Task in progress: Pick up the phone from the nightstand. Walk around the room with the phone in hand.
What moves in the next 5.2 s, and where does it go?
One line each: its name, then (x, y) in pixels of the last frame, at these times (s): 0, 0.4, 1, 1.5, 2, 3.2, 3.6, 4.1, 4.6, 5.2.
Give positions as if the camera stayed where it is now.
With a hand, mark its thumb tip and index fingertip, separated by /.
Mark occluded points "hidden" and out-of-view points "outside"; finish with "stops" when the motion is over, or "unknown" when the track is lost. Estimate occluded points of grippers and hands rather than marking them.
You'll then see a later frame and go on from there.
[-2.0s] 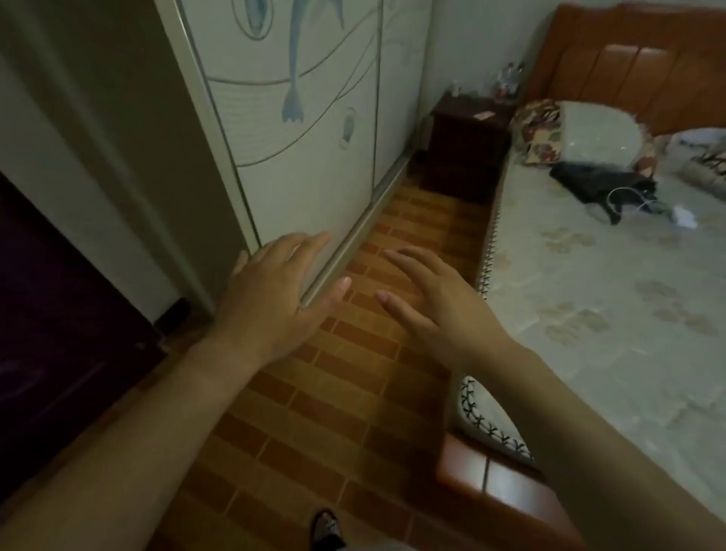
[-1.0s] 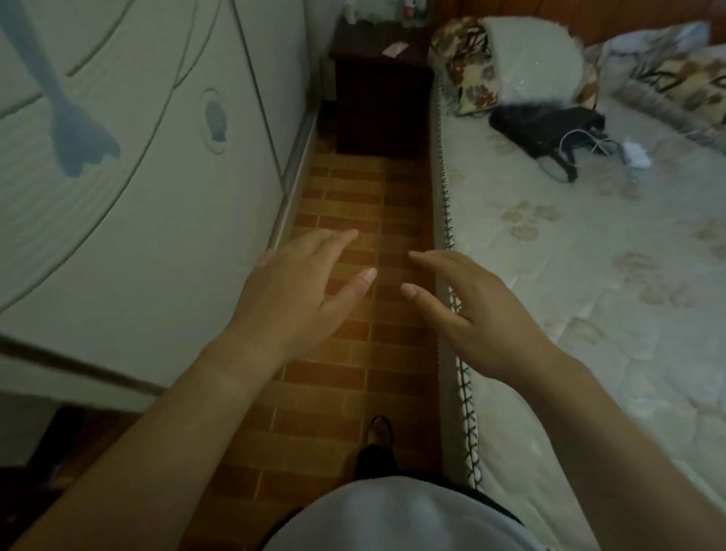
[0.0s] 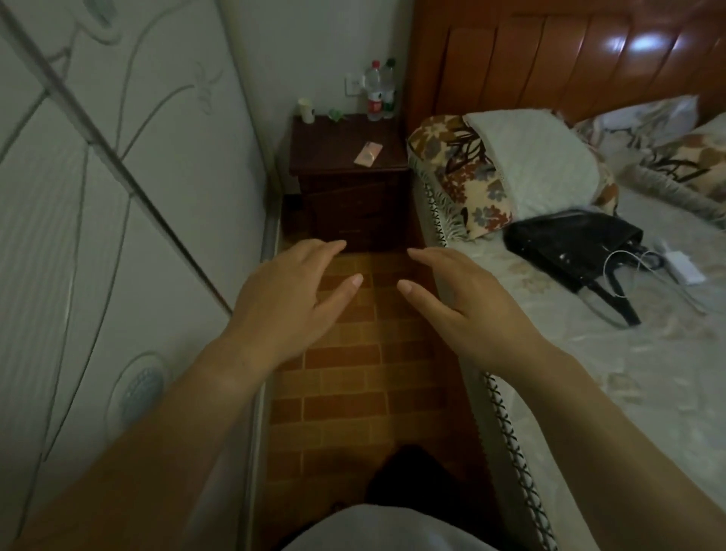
pink smartphone: (369, 153) (369, 153) (369, 153) (369, 153) (369, 153) (372, 156) (377, 145) (400, 74) (421, 89) (397, 311)
left hand: (361, 276)/(348, 238) (367, 128)/(357, 119) (343, 72)/(341, 65) (345, 115)/(344, 110) (343, 153)/(342, 147) (350, 152)/(348, 145) (354, 136)/(352, 128) (375, 72)/(380, 61) (405, 83)/(427, 72) (402, 266)/(448, 278)
right hand: (401, 282)/(404, 245) (393, 125)/(397, 114) (362, 70)/(370, 62) (360, 115)/(373, 108) (352, 156)/(369, 146) (367, 163)/(377, 154) (371, 148)/(380, 144) (390, 75)/(405, 74) (401, 91)/(423, 88) (379, 290)/(404, 329)

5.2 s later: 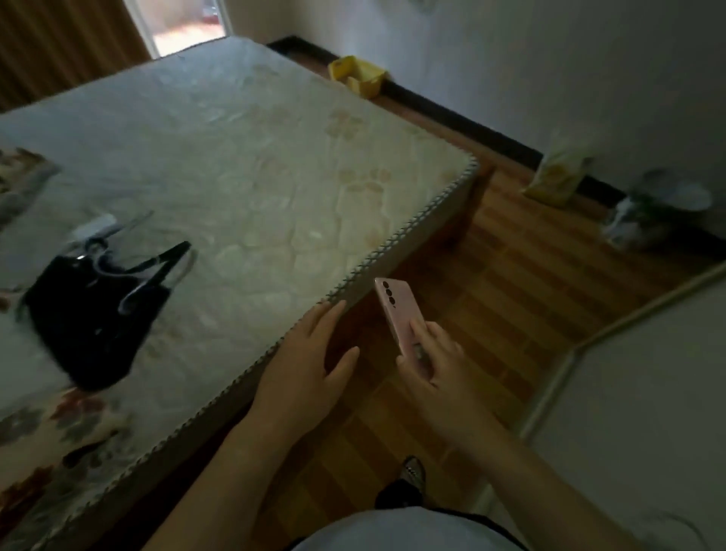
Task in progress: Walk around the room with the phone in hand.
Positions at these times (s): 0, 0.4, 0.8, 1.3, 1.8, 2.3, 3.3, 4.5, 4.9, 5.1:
pink smartphone: (404, 323) (542, 264) (563, 170) (652, 94) (696, 25) outside outside outside outside outside
left hand: (361, 344)/(347, 293) (512, 260)/(505, 225) (538, 159)/(534, 138) (621, 82)/(626, 67) (666, 18)/(666, 5) outside outside outside outside outside
right hand: (401, 352)/(412, 309) (543, 277)/(546, 254) (563, 174)/(573, 162) (645, 96)/(665, 88) (696, 24)/(704, 21) outside outside outside outside outside

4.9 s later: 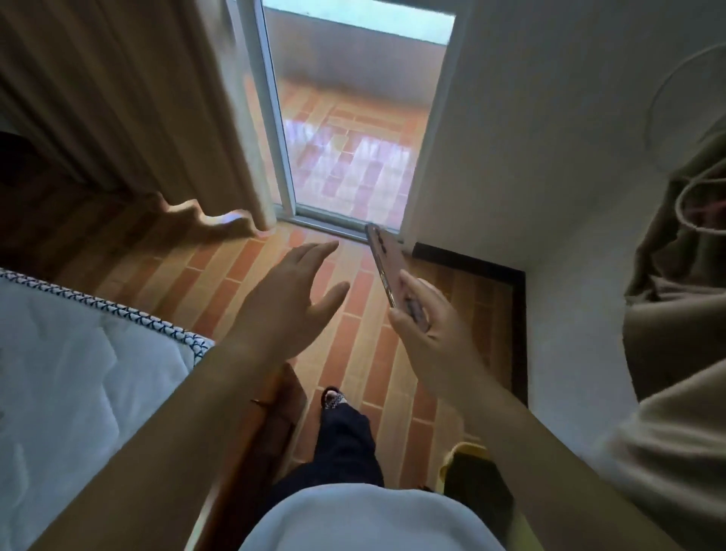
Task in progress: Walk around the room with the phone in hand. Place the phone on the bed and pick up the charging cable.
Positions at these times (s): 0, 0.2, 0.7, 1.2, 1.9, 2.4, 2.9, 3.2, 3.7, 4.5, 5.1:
pink smartphone: (395, 276) (336, 160) (182, 65) outside outside outside outside outside outside outside outside
left hand: (348, 282)/(338, 235) (295, 175)/(283, 143) (147, 87)/(131, 71) outside outside outside outside outside outside outside outside
right hand: (388, 301)/(395, 262) (331, 180)/(335, 154) (187, 78)/(182, 64) outside outside outside outside outside outside outside outside

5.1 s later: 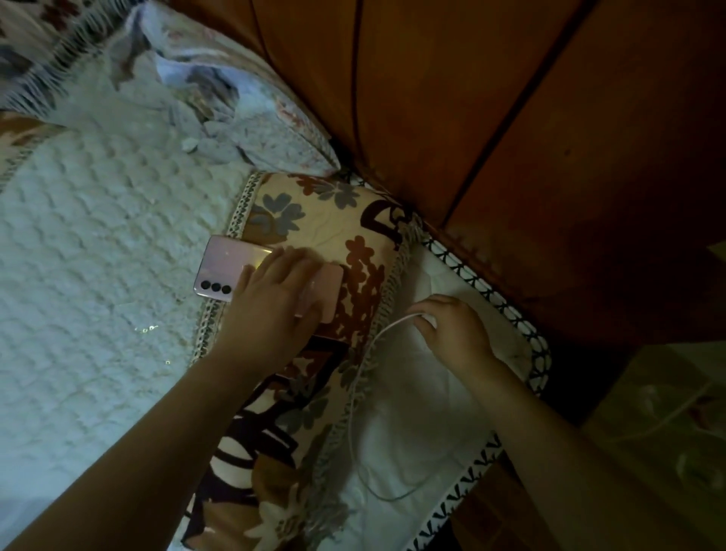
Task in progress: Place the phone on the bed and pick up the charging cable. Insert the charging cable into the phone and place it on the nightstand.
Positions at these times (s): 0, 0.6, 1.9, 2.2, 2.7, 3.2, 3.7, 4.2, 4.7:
pink smartphone: (269, 281) (269, 281) (269, 281) (269, 281) (268, 279) (277, 335) hidden hidden hidden
white charging cable: (406, 318) (433, 363) (512, 517) (484, 400) (485, 350) (530, 516) hidden hidden hidden
left hand: (320, 301)/(319, 258) (411, 361)/(421, 332) (314, 361)/(325, 322) (312, 320)/(330, 258) (309, 324)/(319, 242) (327, 381)/(321, 277) unknown
right hand: (414, 314)/(408, 308) (442, 339)/(436, 322) (454, 347)/(450, 322) (426, 325)/(421, 315) (421, 285)/(416, 276) (430, 360)/(426, 356) unknown

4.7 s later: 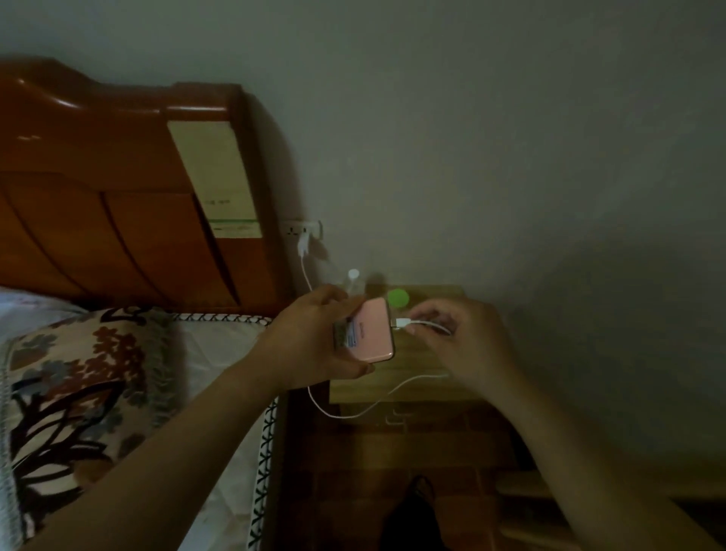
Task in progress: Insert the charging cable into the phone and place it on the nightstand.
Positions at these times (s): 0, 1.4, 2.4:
pink smartphone: (344, 333) (494, 288) (435, 338)
white charging cable: (434, 326) (544, 303) (479, 348)
left hand: (371, 371)/(368, 295) (502, 323)/(498, 276) (449, 360)/(447, 331)
right hand: (406, 327)/(403, 318) (536, 302)/(530, 295) (471, 349)/(470, 345)

